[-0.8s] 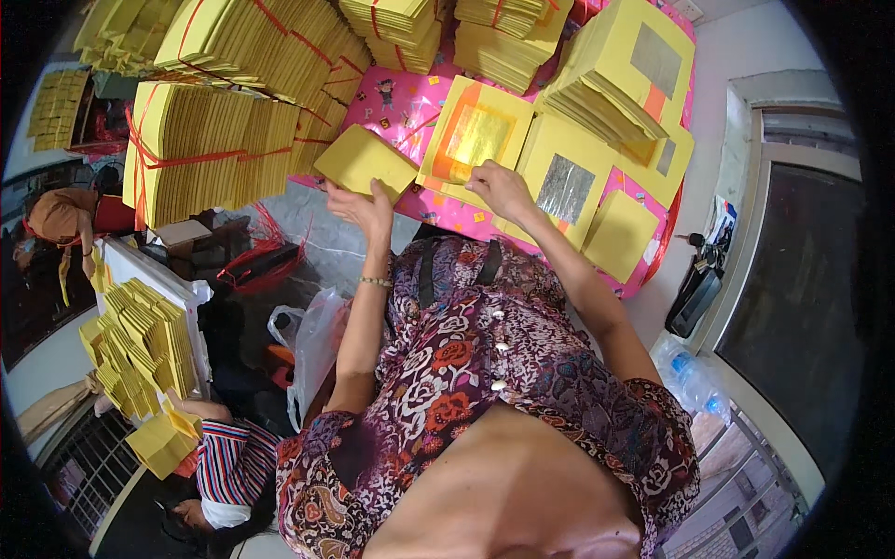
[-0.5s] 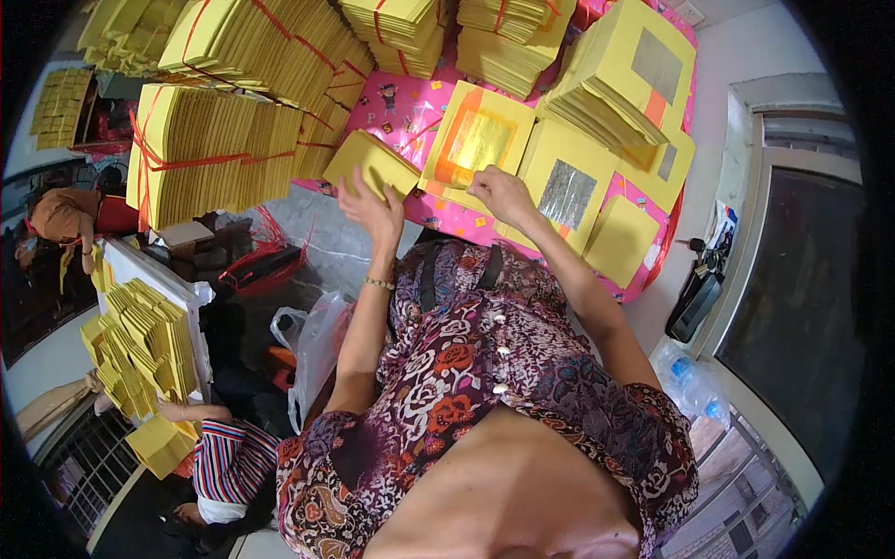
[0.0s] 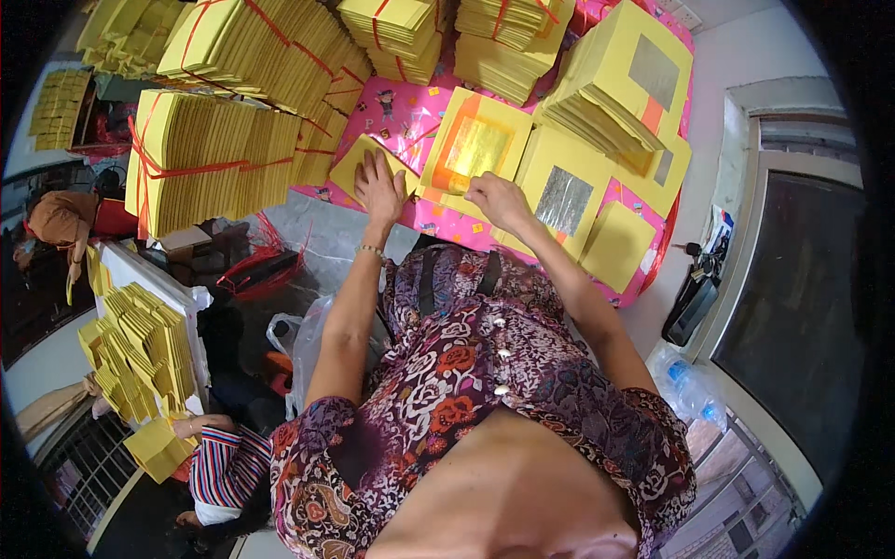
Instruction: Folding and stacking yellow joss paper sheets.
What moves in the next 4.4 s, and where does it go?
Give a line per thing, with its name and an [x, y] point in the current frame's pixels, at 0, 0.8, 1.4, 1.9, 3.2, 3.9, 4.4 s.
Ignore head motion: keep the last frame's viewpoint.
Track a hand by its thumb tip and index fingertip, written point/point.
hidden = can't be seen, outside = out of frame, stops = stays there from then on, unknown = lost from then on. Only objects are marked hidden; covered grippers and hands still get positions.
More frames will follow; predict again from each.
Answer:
yellow joss paper with gold foil: [475, 150] [488, 146] [494, 165] [487, 179] [492, 176] [500, 185] [496, 186]
left hand: [401, 173]/[378, 150] [448, 169]/[456, 156] [479, 192]/[481, 179] [476, 188]/[461, 149] [484, 173]/[473, 138] [483, 192]/[472, 160] [480, 188]/[465, 149]
right hand: [469, 195]/[477, 196] [500, 171]/[523, 148] [512, 176]/[491, 157] [493, 197]/[496, 159] [503, 174]/[501, 151] [506, 198]/[512, 162] [519, 176]/[515, 152]

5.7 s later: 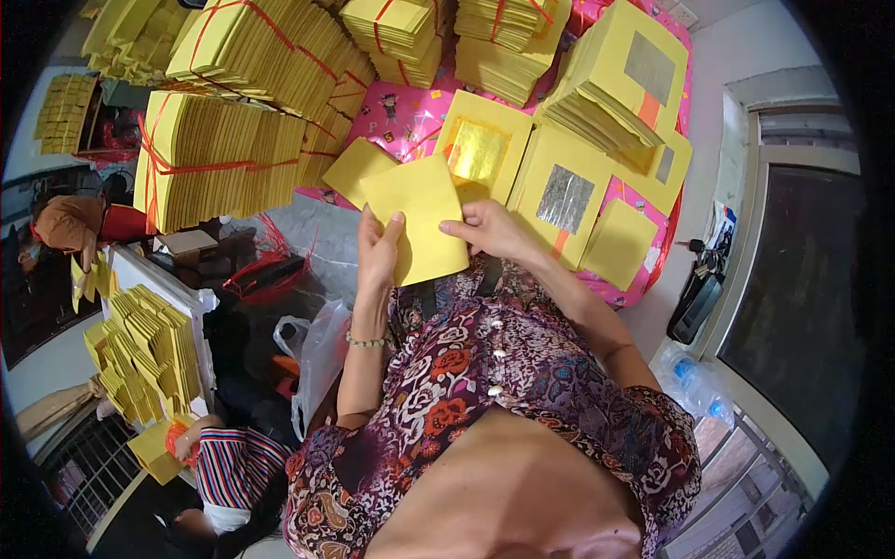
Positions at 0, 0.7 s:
yellow joss paper with gold foil: [417, 218] [385, 213]
left hand: [403, 214]/[395, 192] [367, 217]/[359, 203]

